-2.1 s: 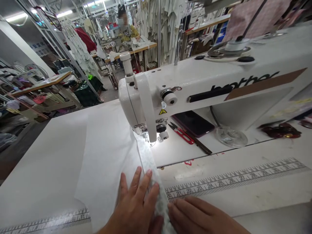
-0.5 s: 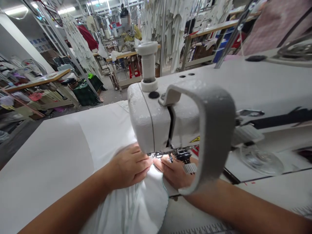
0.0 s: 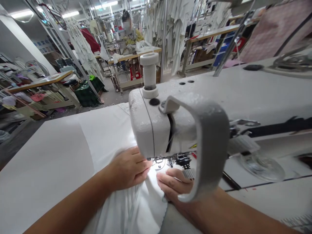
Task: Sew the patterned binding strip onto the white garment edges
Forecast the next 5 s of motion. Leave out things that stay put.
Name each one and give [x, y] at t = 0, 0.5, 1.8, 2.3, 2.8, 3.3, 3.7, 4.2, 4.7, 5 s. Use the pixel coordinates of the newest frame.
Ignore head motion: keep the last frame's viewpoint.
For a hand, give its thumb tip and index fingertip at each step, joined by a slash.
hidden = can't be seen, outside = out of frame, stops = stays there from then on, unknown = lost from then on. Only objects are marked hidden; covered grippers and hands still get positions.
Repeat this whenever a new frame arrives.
white garment with patterned binding: [117, 146] [114, 148] [110, 170] [115, 170] [112, 169] [111, 174] [112, 169] [113, 164] [111, 163] [109, 160]
left hand: [149, 167]/[151, 168] [146, 162]/[143, 167] [143, 177]/[149, 181] [143, 185]/[149, 190] [139, 177]/[148, 179] [141, 181]/[151, 184] [143, 181]/[148, 188] [142, 173]/[151, 171] [141, 169]/[152, 163] [141, 166]/[148, 171]
right hand: [173, 194]/[159, 189] [171, 191]/[160, 185] [170, 192]/[153, 181] [176, 192]/[157, 179] [174, 186]/[156, 175] [172, 194]/[155, 180] [175, 193]/[154, 173] [176, 187]/[156, 171] [174, 183]/[155, 177] [176, 180]/[160, 176]

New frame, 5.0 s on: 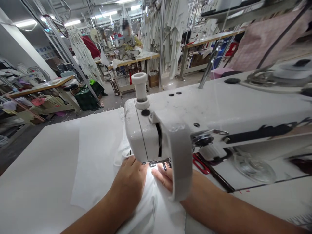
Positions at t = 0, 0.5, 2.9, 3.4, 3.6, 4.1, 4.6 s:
white garment with patterned binding: [108, 164] [109, 165] outside outside outside hidden hidden
left hand: [140, 170]/[146, 175] [138, 169]/[142, 176] outside/[23, 162] outside outside unknown

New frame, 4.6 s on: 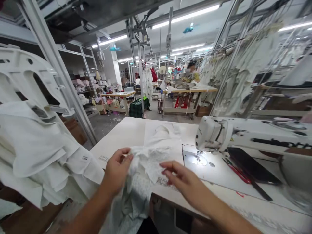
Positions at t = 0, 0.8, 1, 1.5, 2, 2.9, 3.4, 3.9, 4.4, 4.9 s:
white garment with patterned binding: [141, 169] [178, 192] [179, 196] [172, 185] [171, 186] [163, 164] [165, 164] [166, 163] stops
left hand: [138, 159]/[137, 154] [205, 164]/[195, 168] [215, 164]/[204, 165] [183, 164]/[181, 156] [170, 173]/[183, 157] [167, 187]/[165, 181] [167, 194]/[175, 194] [170, 190]/[176, 194] [175, 195]/[171, 192] [192, 178]/[185, 187]
right hand: [166, 170]/[162, 167] [207, 199]/[206, 180] [206, 184]/[201, 187] [194, 187]/[186, 174] [200, 192]/[187, 190] [173, 177]/[165, 180] [173, 184]/[172, 185] [174, 186]/[175, 194] [177, 195]/[182, 205] [203, 179]/[194, 175]

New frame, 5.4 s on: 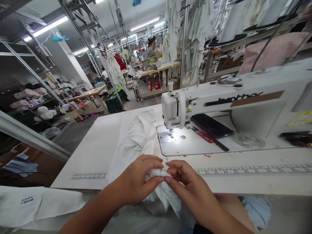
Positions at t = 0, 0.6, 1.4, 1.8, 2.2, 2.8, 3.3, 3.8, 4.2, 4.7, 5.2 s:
white garment with patterned binding: [136, 155] [137, 158] [137, 157] [134, 154] [137, 156] [137, 157] [132, 157] [125, 151] [129, 143] [123, 144] [128, 130]
left hand: [161, 178]/[166, 168] [163, 178]/[169, 183] [159, 179]/[163, 183] [157, 182]/[153, 169] [157, 182]/[153, 171] [164, 182]/[158, 162] [138, 188]/[132, 177] [123, 166]/[124, 156] [94, 158]/[111, 148] [163, 144]/[163, 136] [166, 133]/[169, 133]
right hand: [167, 175]/[166, 167] [170, 183]/[165, 174] [169, 185]/[165, 175] [167, 185]/[163, 174] [189, 162]/[185, 155] [183, 156]/[173, 153] [145, 203]/[130, 193] [121, 111]/[131, 117] [173, 170]/[162, 167] [179, 167]/[172, 156] [179, 151]/[172, 145]

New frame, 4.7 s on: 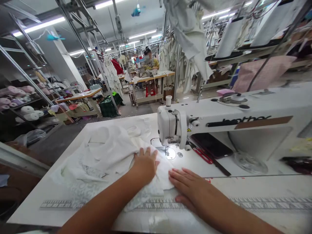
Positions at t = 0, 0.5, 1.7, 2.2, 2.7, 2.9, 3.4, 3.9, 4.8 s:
white garment with patterned binding: [110, 162] [118, 144] [120, 147] [120, 148] [121, 148] [119, 147] [119, 149] [121, 143] [119, 142]
left hand: [157, 162]/[157, 152] [161, 149]/[164, 149] [163, 161]/[166, 165] [164, 158]/[168, 159] [169, 159]/[168, 165] [171, 159]/[168, 160] [166, 163]/[172, 166] [165, 160]/[170, 160] unknown
right hand: [175, 195]/[167, 179] [174, 172]/[167, 164] [176, 164]/[168, 157] [179, 168]/[169, 157] [176, 160]/[173, 164] [172, 159]/[171, 162] [181, 166]/[173, 167] [183, 162]/[171, 161] [180, 159]/[175, 162]

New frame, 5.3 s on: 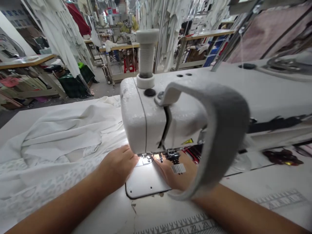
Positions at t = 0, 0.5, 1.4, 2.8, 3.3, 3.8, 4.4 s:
white garment with patterned binding: [63, 143] [56, 145] [62, 164] hidden [86, 183] outside outside
left hand: [133, 160]/[133, 169] [132, 158]/[140, 158] [135, 165]/[141, 165] unknown

